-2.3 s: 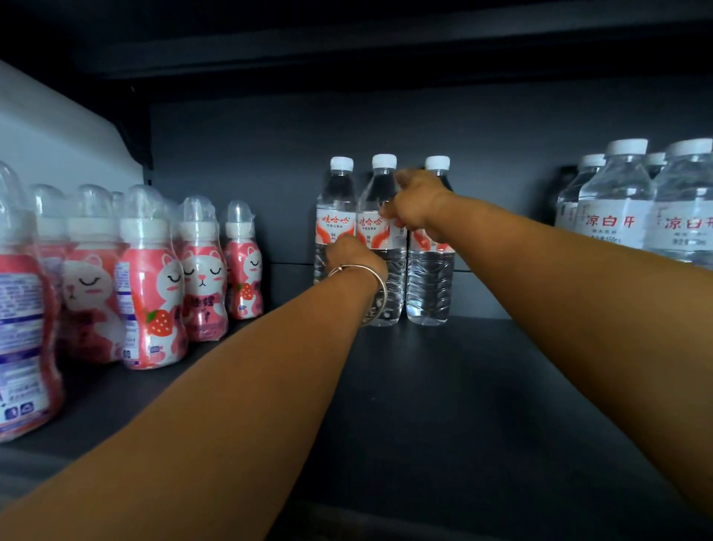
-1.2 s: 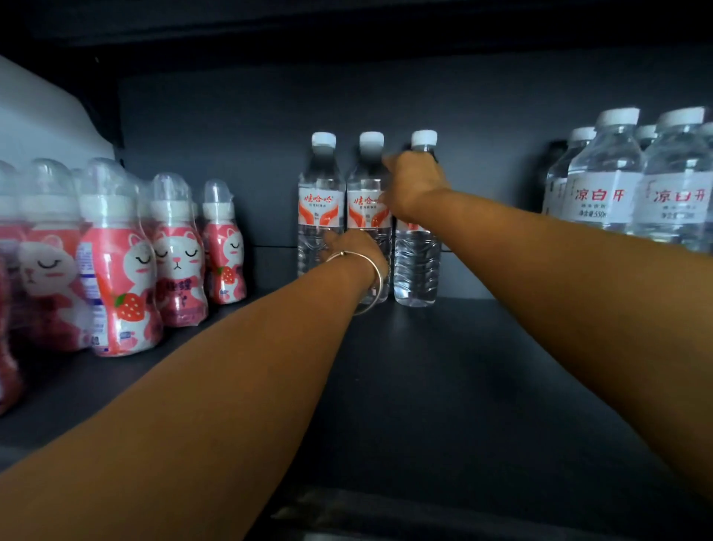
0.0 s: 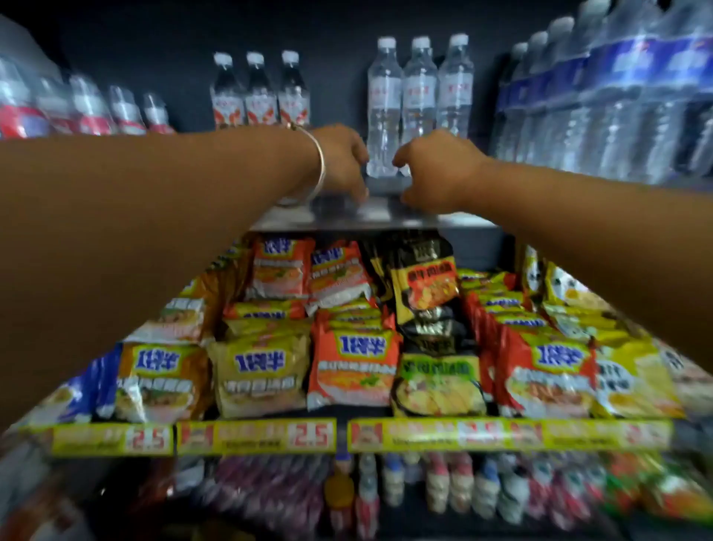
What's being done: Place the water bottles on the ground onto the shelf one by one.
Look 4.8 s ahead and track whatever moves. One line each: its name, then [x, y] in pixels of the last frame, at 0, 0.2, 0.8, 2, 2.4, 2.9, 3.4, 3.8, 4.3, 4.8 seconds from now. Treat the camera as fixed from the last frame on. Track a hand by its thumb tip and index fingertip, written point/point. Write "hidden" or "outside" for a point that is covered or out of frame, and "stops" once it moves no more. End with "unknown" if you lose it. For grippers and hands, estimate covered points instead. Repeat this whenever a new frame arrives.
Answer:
clear water bottle with red and white label: hidden hidden outside outside outside [504, 454] outside [286, 69] [314, 98] [315, 103]
left hand: [370, 192]/[367, 157] [439, 302]/[439, 260] outside outside outside [386, 429]/[420, 405] [282, 135]/[308, 117] [292, 151]/[291, 142] [328, 155]/[310, 157] [325, 155]/[310, 157]
right hand: [403, 185]/[398, 161] [484, 301]/[476, 283] outside outside outside [464, 379]/[458, 361] outside [289, 40]/[328, 54] [298, 65]/[333, 80] [296, 76]/[322, 89]

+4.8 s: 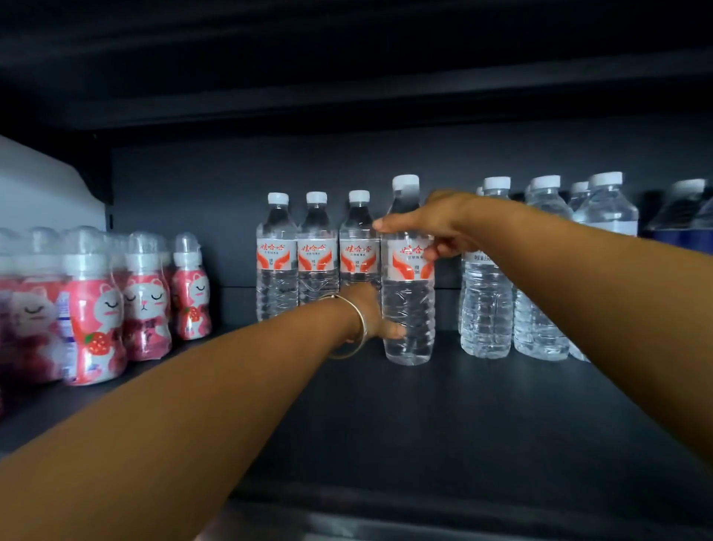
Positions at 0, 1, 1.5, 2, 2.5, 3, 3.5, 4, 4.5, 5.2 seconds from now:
clear water bottle with red and white label: [408, 271] [399, 264] [398, 257] stops
right hand: [373, 225]/[406, 238] [370, 230]/[405, 241] [387, 246]/[412, 250] [490, 360]/[477, 315] unknown

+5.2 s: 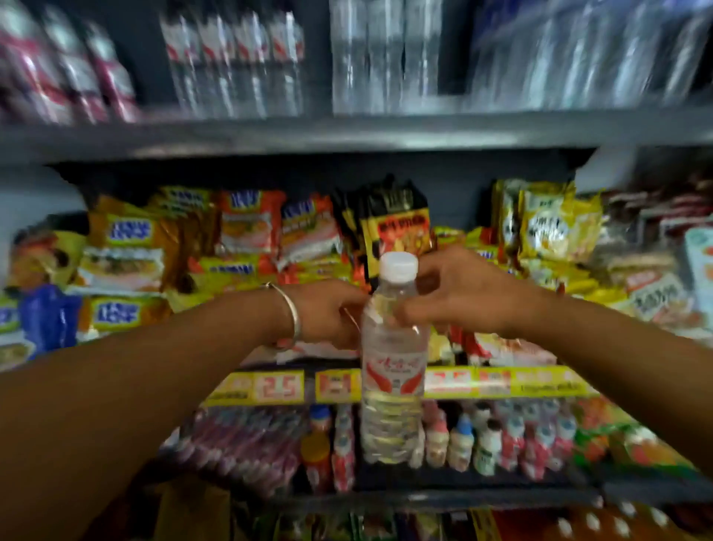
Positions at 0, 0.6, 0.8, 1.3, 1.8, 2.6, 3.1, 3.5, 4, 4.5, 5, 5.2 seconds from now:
clear water bottle with red and white label: [393, 359] outside outside [196, 32] [168, 49] [177, 57] [164, 43] stops
left hand: [361, 339]/[377, 325] [242, 28]/[260, 15] [228, 26]/[232, 7] [180, 75]/[173, 55] [202, 79]/[181, 70] [202, 88]/[170, 72] [193, 71]/[172, 61] [230, 82]/[219, 44] [347, 328]/[350, 292] outside outside outside
right hand: [385, 320]/[385, 310] outside outside outside outside/[161, 1] [216, 65]/[215, 74] [216, 73]/[214, 57] [255, 76]/[255, 48] [373, 342]/[359, 314] outside outside outside

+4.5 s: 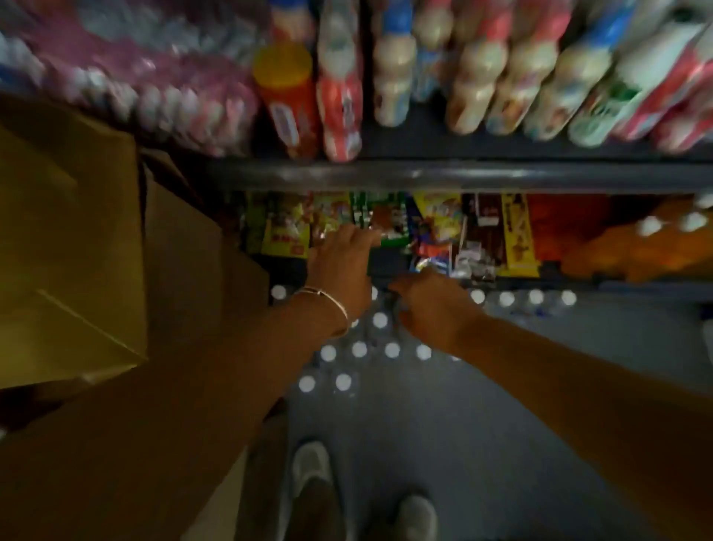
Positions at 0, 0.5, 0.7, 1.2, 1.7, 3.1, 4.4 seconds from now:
clear water bottle with red and white label: [343, 386] [343, 386] [339, 388] [354, 365] hidden hidden hidden
left hand: [359, 275]/[373, 240] [336, 355]/[347, 330] [333, 360]/[346, 333] [346, 333]/[354, 308] unknown
right hand: [405, 303]/[392, 287] [347, 407]/[343, 365] [341, 399]/[344, 365] [352, 376]/[357, 351] unknown

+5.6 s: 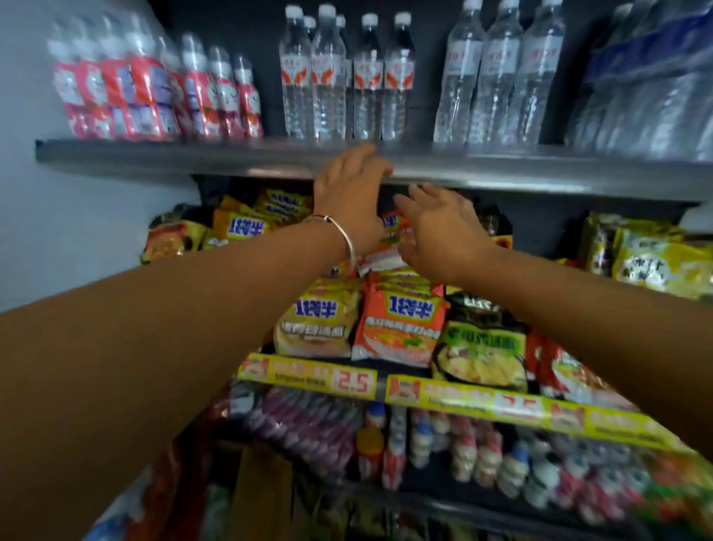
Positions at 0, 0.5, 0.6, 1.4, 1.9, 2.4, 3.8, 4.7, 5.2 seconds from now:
clear water bottle with red and white label: hidden outside outside outside outside outside [334, 44] [348, 67] [352, 67]
left hand: [381, 214]/[386, 168] [377, 484]/[386, 447] [371, 537]/[380, 499] outside outside [398, 526]/[412, 516] [331, 90]/[334, 68] [348, 98]/[347, 86] [354, 98]/[345, 90]
right hand: [397, 241]/[394, 191] [410, 498]/[407, 453] outside/[404, 521] outside outside outside [337, 14]/[354, 22] [358, 44]/[365, 50] [357, 26]/[371, 45]

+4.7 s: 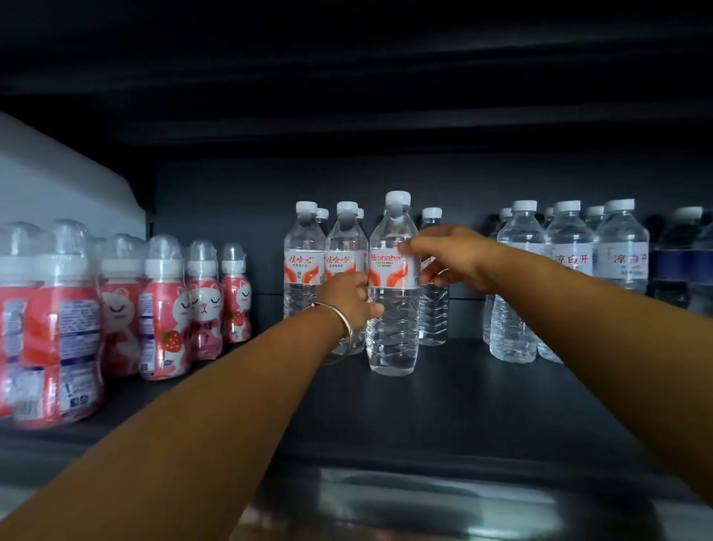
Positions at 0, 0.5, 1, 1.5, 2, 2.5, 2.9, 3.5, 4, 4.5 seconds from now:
left hand: [380, 309]/[376, 290] [389, 310]/[373, 295] [401, 313]/[377, 286] [392, 308]/[372, 295] [359, 312]/[361, 303] [362, 329]/[364, 317] [374, 345]/[369, 326] [622, 475]/[555, 371] outside unknown
right hand: [397, 249]/[402, 252] [396, 230]/[411, 248] [399, 242]/[409, 250] [391, 285]/[400, 271] [378, 286]/[389, 275] [374, 284]/[392, 276] [387, 298]/[402, 283] [642, 461]/[612, 339] outside unknown

